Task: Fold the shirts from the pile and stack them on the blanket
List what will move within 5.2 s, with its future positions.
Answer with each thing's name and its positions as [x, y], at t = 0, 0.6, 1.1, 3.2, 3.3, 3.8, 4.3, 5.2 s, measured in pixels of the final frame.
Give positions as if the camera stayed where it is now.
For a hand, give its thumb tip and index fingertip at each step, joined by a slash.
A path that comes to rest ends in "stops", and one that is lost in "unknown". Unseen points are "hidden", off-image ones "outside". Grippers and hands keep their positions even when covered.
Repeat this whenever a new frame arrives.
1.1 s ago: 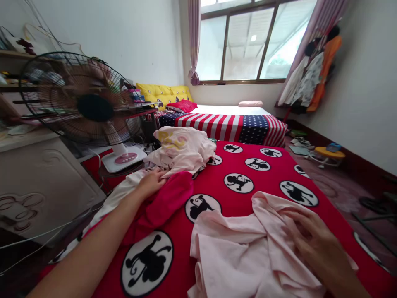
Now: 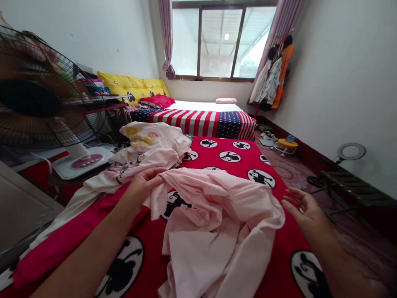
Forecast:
light pink printed T-shirt: hidden [224, 226] [247, 202] [229, 217] [228, 215] [223, 205] [217, 201] [220, 200]
right hand: [283, 197]/[289, 189] [280, 201]/[280, 206] unknown

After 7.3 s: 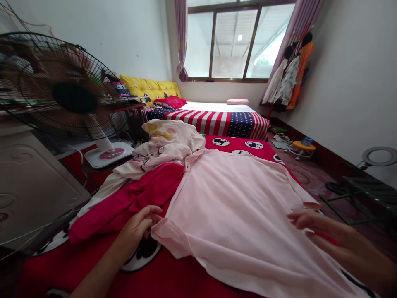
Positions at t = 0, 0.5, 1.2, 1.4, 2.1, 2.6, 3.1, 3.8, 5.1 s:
light pink printed T-shirt: [236, 211] [236, 195] [229, 199] [228, 201] [246, 206] [254, 208] [254, 207] [249, 203] [242, 192]
left hand: [157, 219]/[162, 213] [168, 221]/[163, 227] [170, 219]/[163, 219] [171, 218]/[166, 200] [216, 221]/[222, 202] [204, 257]/[203, 225] [203, 253]/[193, 261] [232, 194]/[223, 178] [234, 193]/[227, 178]

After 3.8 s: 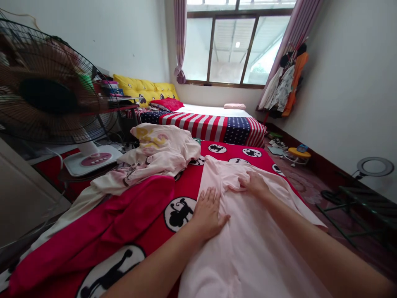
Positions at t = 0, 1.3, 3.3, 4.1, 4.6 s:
light pink printed T-shirt: [248, 223] [240, 210] [250, 242] [246, 242] [232, 234]
left hand: [229, 214]/[219, 192] [232, 213]/[223, 193] [224, 203]/[221, 186] [230, 196]/[227, 189] [222, 152]/[222, 148]
right hand: [240, 179]/[244, 173] [209, 156]/[211, 150] [286, 156]/[277, 159] outside unknown

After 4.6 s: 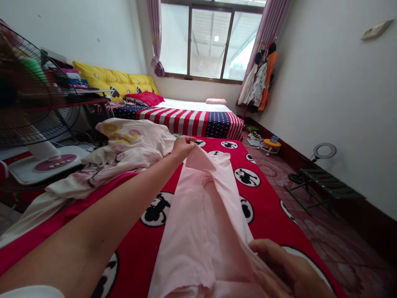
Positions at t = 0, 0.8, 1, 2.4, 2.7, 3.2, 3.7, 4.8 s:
light pink printed T-shirt: [208, 219] [204, 215] [206, 215] [216, 204] [215, 202] [211, 206] [210, 218] [208, 222]
left hand: [197, 144]/[197, 141] [182, 166]/[183, 158] [193, 175]/[199, 172] [210, 199]/[213, 190] [211, 199]/[212, 187] [205, 189]/[198, 174] [202, 190]/[199, 177] [209, 185]/[212, 183]

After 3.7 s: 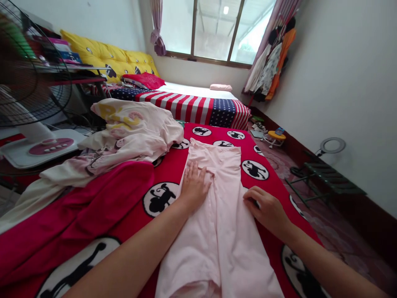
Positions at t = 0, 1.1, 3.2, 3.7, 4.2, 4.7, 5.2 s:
light pink printed T-shirt: [217, 211] [214, 214] [216, 222] [215, 202] [215, 188] [216, 191] [221, 197]
left hand: [209, 182]/[205, 168] [217, 177]/[219, 175] [167, 257]/[196, 257] unknown
right hand: [246, 198]/[245, 200] [241, 181]/[239, 179] [272, 296]/[251, 274] unknown

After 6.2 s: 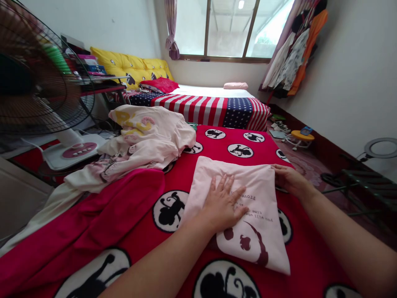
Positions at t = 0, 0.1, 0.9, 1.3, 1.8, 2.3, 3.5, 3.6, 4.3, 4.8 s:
light pink printed T-shirt: [239, 207] [239, 207] [228, 208] [233, 207] [242, 177] [257, 212] [260, 146] [259, 145] [264, 145] [264, 145]
left hand: [250, 209]/[246, 187] [250, 208]/[246, 187] [212, 183]/[210, 169] [199, 170]/[200, 166] [189, 155]/[196, 152] [215, 175]/[214, 165] [213, 154]/[210, 146] [213, 154]/[210, 146] [213, 154]/[210, 147] [209, 194]/[207, 178]
right hand: [266, 167]/[267, 170] [266, 168]/[267, 170] [240, 220]/[239, 199] [220, 234]/[212, 218] [260, 142]/[253, 154] [279, 204]/[279, 193] [274, 146]/[279, 144] [276, 147]/[280, 144] [257, 238]/[249, 216] unknown

